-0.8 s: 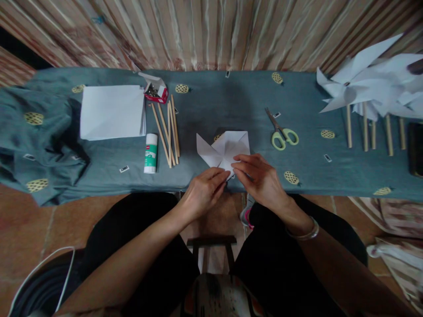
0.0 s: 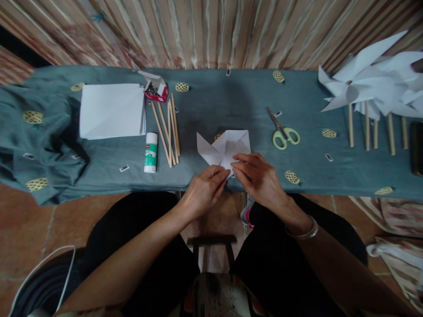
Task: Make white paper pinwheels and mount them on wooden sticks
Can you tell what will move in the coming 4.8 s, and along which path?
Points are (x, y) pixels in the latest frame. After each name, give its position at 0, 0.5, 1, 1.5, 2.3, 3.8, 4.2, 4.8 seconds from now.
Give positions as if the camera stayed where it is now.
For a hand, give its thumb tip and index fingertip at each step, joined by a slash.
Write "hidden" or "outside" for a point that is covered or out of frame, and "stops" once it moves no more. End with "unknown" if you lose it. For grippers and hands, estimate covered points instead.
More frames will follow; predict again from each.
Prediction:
left hand: (225, 181)/(233, 173) (224, 182)/(233, 173) (225, 181)/(233, 173) (225, 181)/(233, 173) (224, 185)/(232, 170) (224, 187)/(226, 186) (221, 186)/(229, 176) (224, 188)/(230, 182)
right hand: (237, 170)/(228, 169) (238, 171)/(223, 164) (234, 169)/(220, 162) (233, 167)/(220, 160) (240, 138)/(234, 121) (255, 175)/(240, 171) (237, 173)/(233, 170) (233, 176)/(222, 171)

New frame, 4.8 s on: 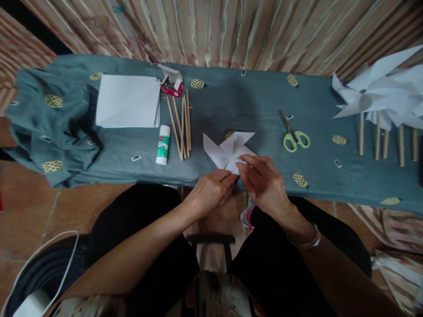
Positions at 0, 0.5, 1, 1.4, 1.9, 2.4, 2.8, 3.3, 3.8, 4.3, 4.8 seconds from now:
right hand: (242, 173)/(232, 167) (241, 175)/(227, 162) (239, 175)/(227, 164) (244, 172)/(235, 160) (243, 173)/(231, 160) (245, 172)/(233, 157) (253, 167)/(241, 153) (247, 168)/(233, 156) (243, 170)/(230, 160) (243, 171)/(233, 163) (236, 167)/(223, 159)

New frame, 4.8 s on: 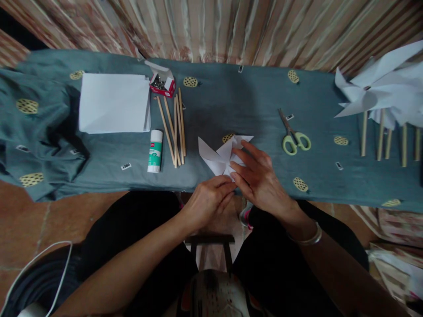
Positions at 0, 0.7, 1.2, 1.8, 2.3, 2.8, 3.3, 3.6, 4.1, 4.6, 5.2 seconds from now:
left hand: (232, 193)/(239, 189) (231, 192)/(238, 188) (233, 189)/(239, 185) (233, 187)/(238, 183) (232, 188)/(236, 183) (231, 187)/(236, 182) (230, 188)/(235, 184) (231, 190)/(235, 186) (211, 168)/(214, 164) (219, 169)/(220, 163) (236, 198)/(241, 191)
right hand: (235, 174)/(220, 165) (234, 174)/(223, 165) (239, 173)/(229, 166) (238, 173)/(227, 158) (236, 174)/(225, 159) (235, 173)/(223, 164) (234, 170)/(218, 164) (236, 170)/(218, 161) (237, 169)/(223, 167) (250, 170)/(235, 162) (250, 172)/(238, 165)

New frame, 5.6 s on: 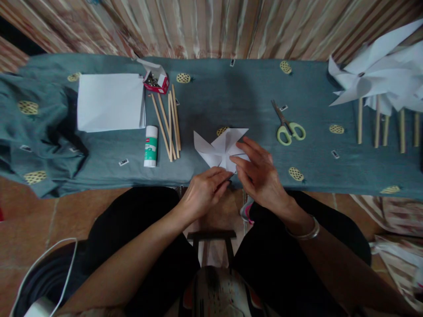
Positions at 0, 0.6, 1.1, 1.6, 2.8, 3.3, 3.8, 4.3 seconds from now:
left hand: (228, 182)/(235, 176) (227, 180)/(234, 174) (226, 181)/(234, 175) (226, 181)/(235, 176) (198, 154)/(200, 151) (194, 156)/(195, 153) (211, 162)/(220, 164) (220, 164)/(219, 161)
right hand: (239, 168)/(229, 162) (237, 169)/(224, 161) (235, 169)/(221, 162) (234, 168)/(220, 161) (232, 172)/(218, 164) (232, 161)/(221, 163) (231, 161)/(222, 161) (227, 172)/(218, 164)

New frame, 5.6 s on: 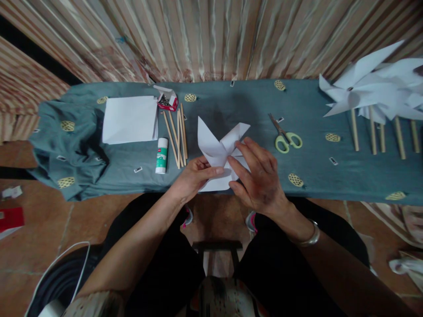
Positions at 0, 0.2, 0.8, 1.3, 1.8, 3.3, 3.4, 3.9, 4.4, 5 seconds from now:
left hand: (228, 170)/(227, 160) (232, 169)/(227, 160) (231, 162)/(227, 159) (231, 161)/(227, 158) (231, 161)/(227, 159) (234, 164)/(229, 162) (234, 165)/(229, 162) (234, 164)/(230, 161) (232, 161)/(227, 160) (234, 163)/(231, 159)
right hand: (229, 185)/(225, 159) (229, 182)/(224, 160) (230, 179)/(223, 159) (231, 180)/(224, 159) (232, 180)/(224, 163) (250, 162)/(241, 158) (250, 162)/(241, 157) (244, 164)/(238, 157) (252, 163)/(253, 141) (237, 167)/(236, 167)

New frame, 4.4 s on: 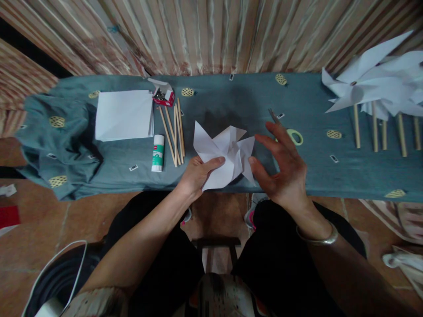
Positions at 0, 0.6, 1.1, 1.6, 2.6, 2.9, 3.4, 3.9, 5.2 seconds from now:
right hand: (251, 161)/(253, 138) (236, 165)/(235, 165) (235, 165)/(237, 167) (234, 166)/(233, 164) (243, 160)/(233, 153) (243, 161)/(228, 152) (241, 161)/(228, 157) stops

